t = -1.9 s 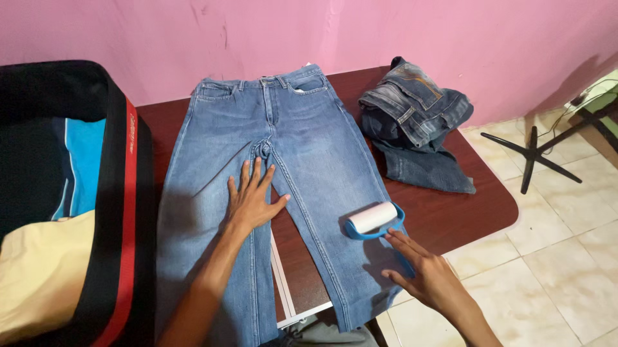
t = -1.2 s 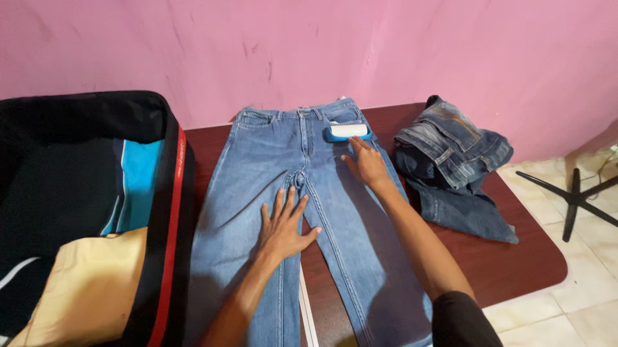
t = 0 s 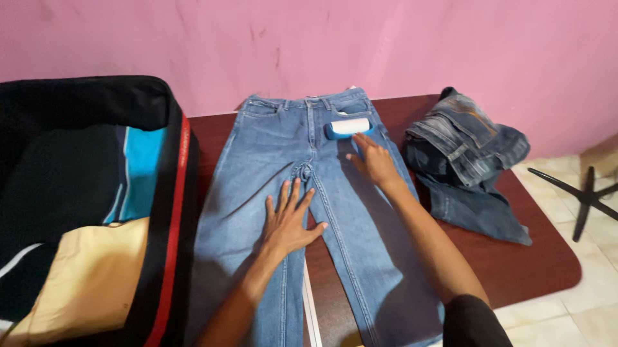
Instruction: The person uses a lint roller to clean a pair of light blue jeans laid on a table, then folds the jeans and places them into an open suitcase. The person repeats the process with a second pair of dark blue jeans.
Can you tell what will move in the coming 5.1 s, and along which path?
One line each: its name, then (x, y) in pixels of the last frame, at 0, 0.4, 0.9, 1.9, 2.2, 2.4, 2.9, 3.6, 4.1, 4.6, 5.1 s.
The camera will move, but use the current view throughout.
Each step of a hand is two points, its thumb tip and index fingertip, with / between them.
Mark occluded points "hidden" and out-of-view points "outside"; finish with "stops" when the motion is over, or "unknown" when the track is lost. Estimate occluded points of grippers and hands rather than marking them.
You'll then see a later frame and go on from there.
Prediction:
blue lint roller: (350, 129) (359, 157) (418, 269) (413, 259) (401, 236) (385, 204) (376, 278) (372, 272) (376, 262) (358, 249) (434, 262)
light blue jeans: (306, 172) (306, 172) (310, 168) (302, 153) (302, 153) (307, 163) (304, 176) (301, 173) (308, 165) (296, 160) (296, 153)
left hand: (325, 228)/(310, 189) (325, 226)/(311, 187) (347, 190)/(342, 164) (336, 158)/(332, 139) (349, 198)/(339, 170) (376, 282)/(354, 233) (318, 313)/(318, 246) outside/(309, 273) (308, 281)/(300, 241) (315, 225)/(319, 207) (380, 235)/(384, 209)
right hand: (349, 159)/(355, 137) (363, 190)/(367, 167) (430, 328)/(428, 285) (421, 318)/(421, 278) (413, 281)/(412, 251) (402, 238)/(397, 211) (399, 306)/(383, 278) (395, 295)/(379, 271) (399, 307)/(389, 269) (373, 310)/(370, 263) (482, 319)/(461, 282)

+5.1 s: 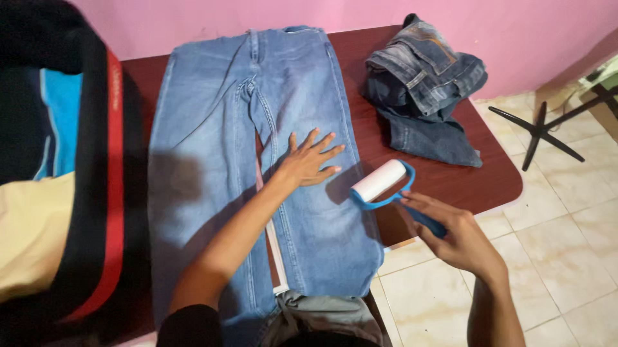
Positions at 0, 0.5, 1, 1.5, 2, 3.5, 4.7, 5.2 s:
blue lint roller: (382, 184) (380, 209) (339, 149) (390, 239) (321, 117) (344, 171) (364, 210) (388, 165)
left hand: (338, 171)/(342, 146) (353, 124)/(352, 102) (313, 142)/(318, 117) (299, 151)/(297, 125) (289, 143)/(282, 115) (293, 147)/(279, 118) (297, 151)/(288, 119) (319, 213)/(309, 174)
right hand: (421, 229)/(405, 199) (416, 247)/(401, 223) (346, 199)/(348, 162) (403, 289)/(405, 252) (323, 163)/(330, 129) (350, 222)/(357, 190) (374, 264)/(376, 233) (403, 213)/(402, 182)

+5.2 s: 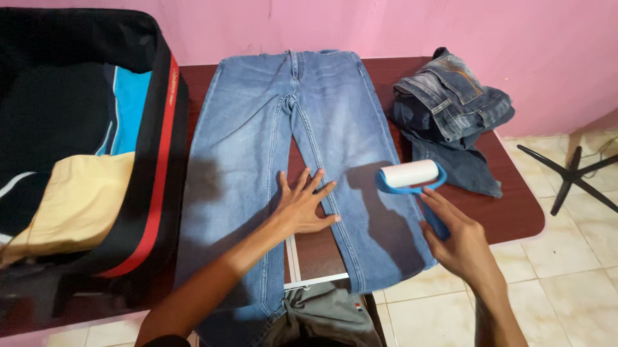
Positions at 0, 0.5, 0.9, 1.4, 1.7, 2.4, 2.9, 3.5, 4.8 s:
blue lint roller: (411, 177) (340, 126) (320, 66) (354, 156) (372, 197) (321, 68) (355, 167) (340, 123) (388, 189)
left hand: (338, 219)/(332, 182) (298, 151)/(283, 120) (293, 151)/(277, 122) (298, 154)/(284, 127) (298, 153)/(284, 125) (293, 151)/(279, 121) (297, 152)/(284, 122) stops
right hand: (422, 224)/(424, 195) (353, 158)/(350, 136) (308, 99)/(324, 73) (351, 209)/(365, 172) (370, 249)/(383, 211) (304, 104)/(325, 74) (348, 224)/(365, 186) (330, 161)/(346, 136) (393, 236)/(401, 204)

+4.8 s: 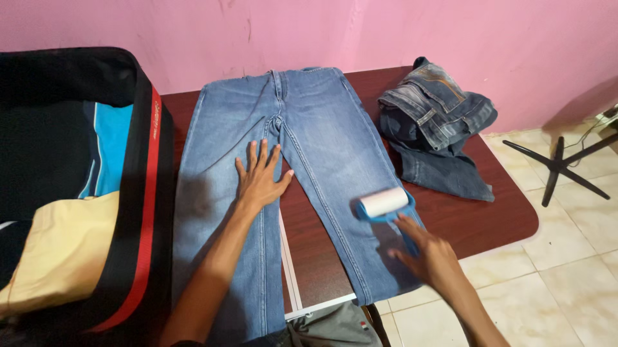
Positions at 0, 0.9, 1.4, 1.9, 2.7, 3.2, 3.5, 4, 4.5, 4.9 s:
blue lint roller: (384, 205) (328, 103) (381, 224) (328, 117) (365, 182) (391, 231) (346, 142) (320, 89) (393, 222) (407, 247)
left hand: (291, 173)/(278, 144) (289, 175)/(274, 144) (291, 174)/(277, 147) (291, 176)/(277, 148) (295, 175)/(282, 147) (294, 175)/(281, 146) (295, 175)/(281, 147) (293, 176)/(279, 148) (301, 177)/(290, 148) (299, 178)/(287, 149)
right hand: (393, 253)/(398, 220) (330, 133)/(332, 110) (391, 272)/(392, 240) (334, 148)/(335, 124) (371, 229)/(377, 201) (397, 282)/(404, 250) (350, 177)/(355, 154) (320, 119)/(325, 97) (397, 272)/(405, 243) (414, 297)/(418, 261)

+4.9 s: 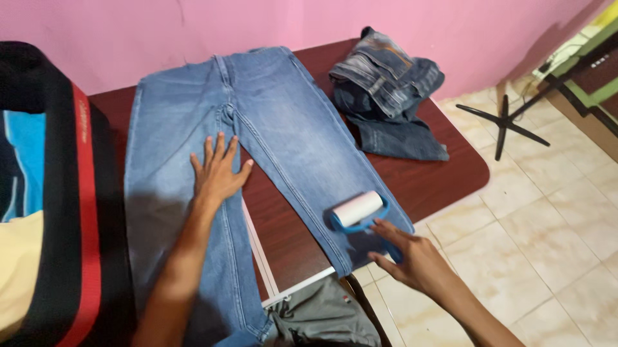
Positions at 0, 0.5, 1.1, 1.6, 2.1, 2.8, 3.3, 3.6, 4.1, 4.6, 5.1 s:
blue lint roller: (360, 212) (279, 80) (289, 101) (375, 212) (430, 199) (361, 201) (355, 211) (339, 213) (297, 141) (351, 206) (290, 121)
light blue jeans: (227, 115) (227, 115) (227, 115) (216, 108) (225, 116) (215, 118) (216, 113) (212, 100) (208, 97) (210, 99) (209, 93)
left hand: (249, 163)/(232, 135) (249, 165)/(231, 137) (247, 165)/(229, 136) (287, 167)/(274, 135) (337, 227)/(335, 187) (278, 248)/(280, 202) (303, 177)/(298, 148) (281, 131)/(271, 106) (270, 123)/(263, 97) stops
right hand: (372, 257)/(371, 223) (284, 114)/(286, 89) (296, 138)/(297, 112) (401, 252)/(393, 231) (444, 243)/(447, 225) (392, 239)/(387, 221) (387, 250)/(378, 231) (367, 248)/(356, 229) (316, 171)/(310, 153) (375, 243)/(369, 222) (306, 151)/(300, 131)

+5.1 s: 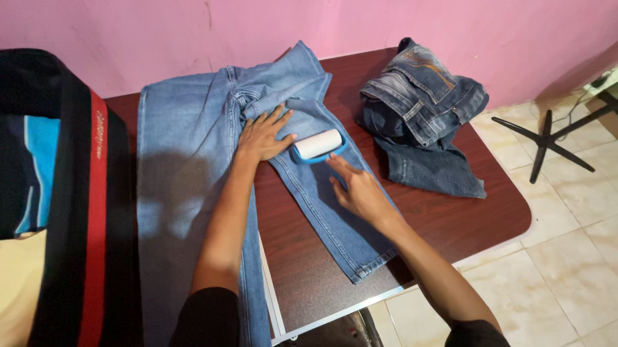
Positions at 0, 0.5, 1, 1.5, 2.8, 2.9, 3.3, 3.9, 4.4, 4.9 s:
blue lint roller: (320, 147) (371, 242) (333, 168) (177, 201) (183, 100) (186, 97) (178, 204) (179, 97) (168, 226) (168, 196)
light blue jeans: (238, 101) (244, 105) (236, 114) (223, 112) stops
left hand: (296, 140)/(290, 111) (304, 151)/(301, 121) (327, 254)/(330, 216) (177, 262)/(145, 232) (193, 142)/(179, 108) (195, 137)/(184, 104) (209, 254)/(179, 223) (214, 136)/(181, 104) (209, 281)/(172, 249) (214, 240)/(174, 211)
right hand: (334, 182)/(330, 160) (396, 286)/(392, 260) (360, 208)/(358, 183) (200, 229)/(190, 202) (261, 152)/(261, 125) (262, 153)/(262, 126) (262, 150)/(261, 124) (262, 151)/(261, 125) (257, 151)/(255, 125) (265, 147)/(263, 123)

